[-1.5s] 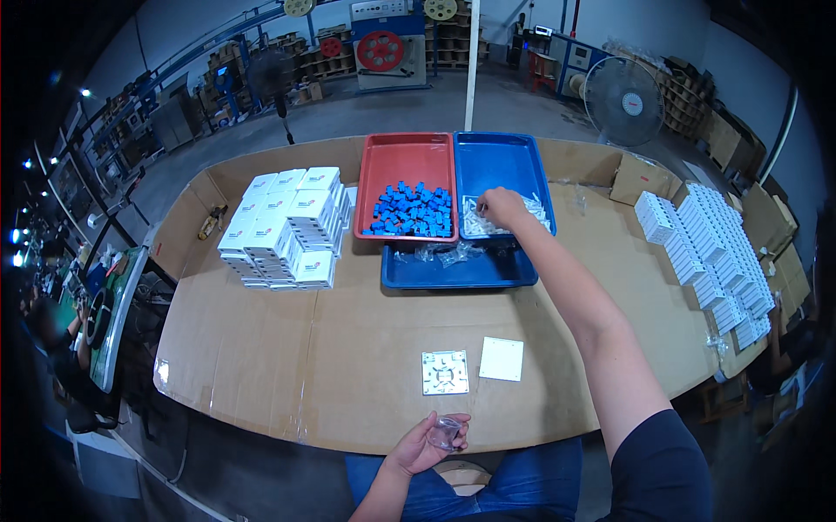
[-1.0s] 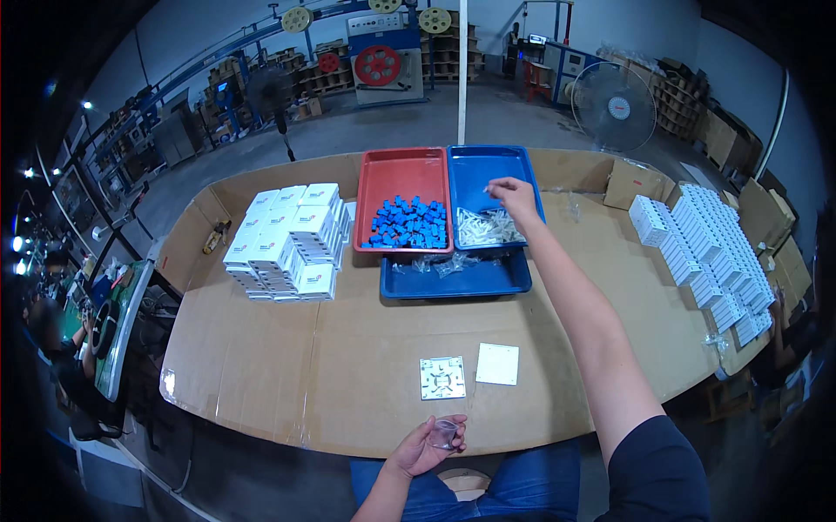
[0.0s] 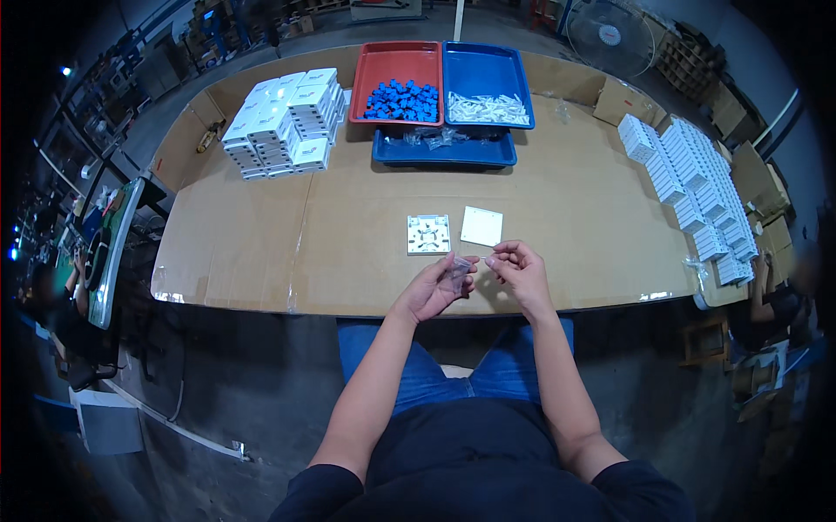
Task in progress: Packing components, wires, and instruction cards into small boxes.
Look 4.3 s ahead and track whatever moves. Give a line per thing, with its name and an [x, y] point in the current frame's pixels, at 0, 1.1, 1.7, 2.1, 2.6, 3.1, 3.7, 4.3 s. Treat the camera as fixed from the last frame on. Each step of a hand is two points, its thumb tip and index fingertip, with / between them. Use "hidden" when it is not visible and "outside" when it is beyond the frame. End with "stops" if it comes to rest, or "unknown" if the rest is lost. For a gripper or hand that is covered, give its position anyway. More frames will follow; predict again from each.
small clear plastic bag: [455, 275] [456, 283] [456, 282] [454, 280] [453, 284] [457, 287] [457, 287] [472, 267]
white plastic wall anchor: hidden hidden hidden hidden hidden [454, 100] [478, 80] [483, 242]
left hand: [447, 251]/[474, 258] [452, 261]/[471, 268] [448, 267]/[469, 275] [440, 260]/[471, 267] [441, 262]/[470, 270] [442, 266]/[474, 275] [444, 267]/[474, 275] [458, 248]/[484, 257]
right hand: [490, 259]/[489, 255] [458, 264]/[455, 274] [463, 268]/[461, 279] [501, 159]/[496, 160] [476, 105]/[473, 104] [455, 104]/[454, 99] [483, 82]/[482, 81] [489, 244]/[488, 237]

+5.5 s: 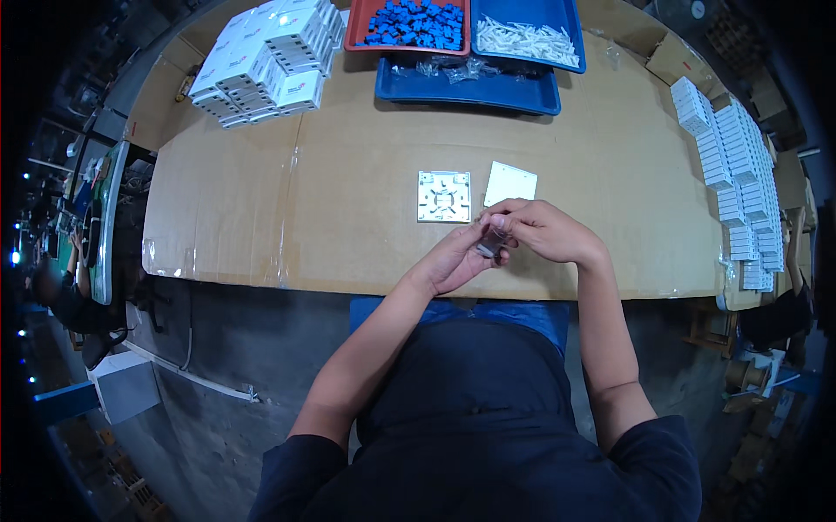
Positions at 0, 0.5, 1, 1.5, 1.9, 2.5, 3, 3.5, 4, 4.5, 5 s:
small metal screw: hidden hidden hidden hidden hidden hidden [507, 34] outside [517, 201] [506, 215] [503, 224]
right hand: [494, 219]/[492, 235] [480, 228]/[483, 242] [535, 110]/[528, 113] [519, 33]/[511, 30] [530, 35]/[521, 33] [519, 37]/[512, 37] [516, 38]/[512, 37] outside [523, 203]/[520, 191] [515, 213]/[511, 205] [513, 226]/[509, 220]

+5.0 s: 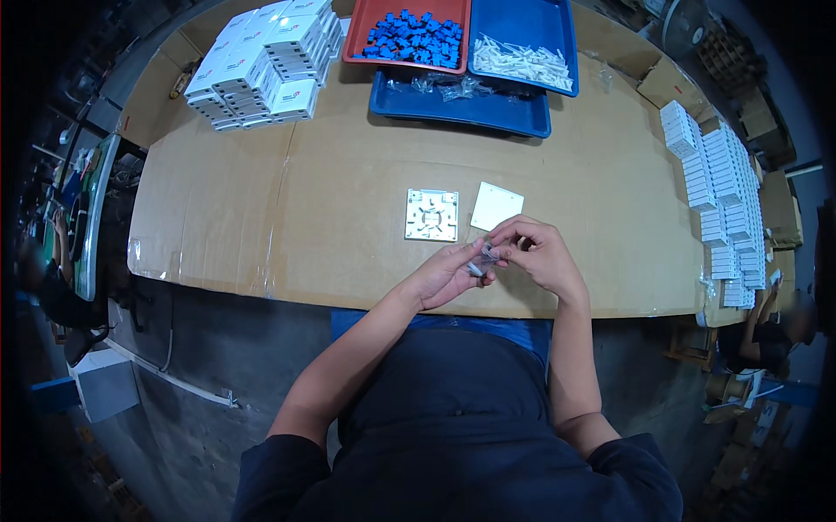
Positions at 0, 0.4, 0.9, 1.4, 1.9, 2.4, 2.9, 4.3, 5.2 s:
white plastic wall anchor: hidden hidden hidden hidden hidden [560, 33] [491, 133] [495, 156] [501, 240]
right hand: [498, 248]/[495, 242] [491, 249]/[484, 251] [481, 245]/[477, 252] [534, 136]/[530, 137] [552, 65]/[554, 59] [559, 39]/[556, 33] [507, 111]/[503, 105] [499, 162]/[494, 156] [503, 244]/[501, 239]

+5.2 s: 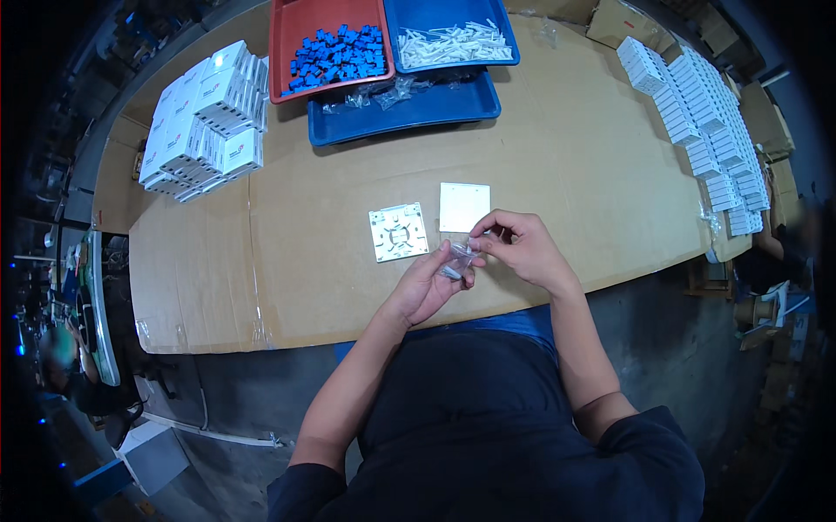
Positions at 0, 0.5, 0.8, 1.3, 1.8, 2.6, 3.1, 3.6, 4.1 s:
small clear plastic bag: [457, 261] [456, 263] [455, 263] [461, 263] [455, 258] [453, 271] [408, 241] [429, 256] [428, 262]
thin white plastic sleeve: hidden hidden hidden hidden [447, 50] outside [437, 195] [440, 231] hidden
left hand: [441, 240]/[473, 247] [445, 243]/[472, 251] [445, 244]/[469, 247] [446, 245]/[478, 249] [441, 240]/[477, 247] [448, 266]/[466, 255] [383, 228]/[419, 218] [408, 239]/[442, 239] [410, 244]/[441, 247]
right hand: [477, 243]/[475, 237] [463, 248]/[456, 252] [456, 243]/[450, 257] [472, 157]/[466, 159] [457, 57]/[450, 53] outside/[456, 1] [458, 188]/[458, 181] [457, 223]/[447, 217] [438, 246]/[428, 243]

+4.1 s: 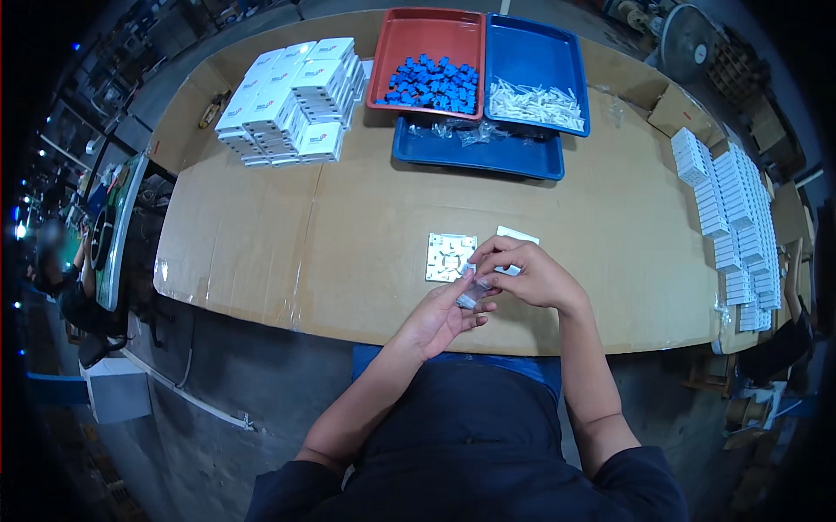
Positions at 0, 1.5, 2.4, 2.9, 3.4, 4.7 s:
left hand: [462, 271]/[487, 282] [454, 274]/[454, 265] [460, 276]/[459, 269] [470, 281]/[471, 274] [469, 285]/[470, 281] [447, 267]/[460, 272]
right hand: [488, 278]/[479, 274] [479, 277]/[476, 268] [481, 277]/[480, 270] [482, 285]/[482, 279] [479, 293]/[481, 288] [487, 293]/[482, 279]

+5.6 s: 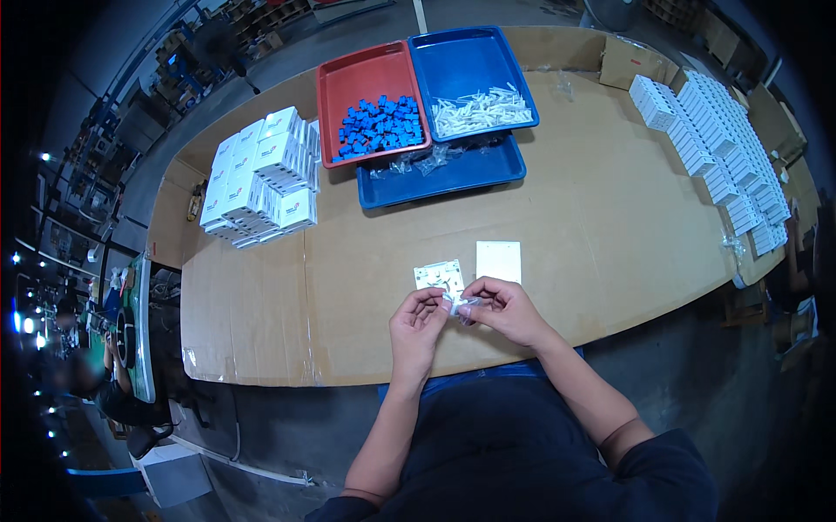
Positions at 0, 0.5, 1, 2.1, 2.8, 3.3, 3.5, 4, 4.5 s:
right hand: [464, 307]/[461, 299] [467, 301]/[466, 296] [457, 318]/[457, 306] [461, 303]/[455, 301] [460, 305]/[456, 305] [464, 305]/[460, 297] [462, 304]/[458, 298] [467, 302]/[461, 289] [467, 300]/[461, 280]

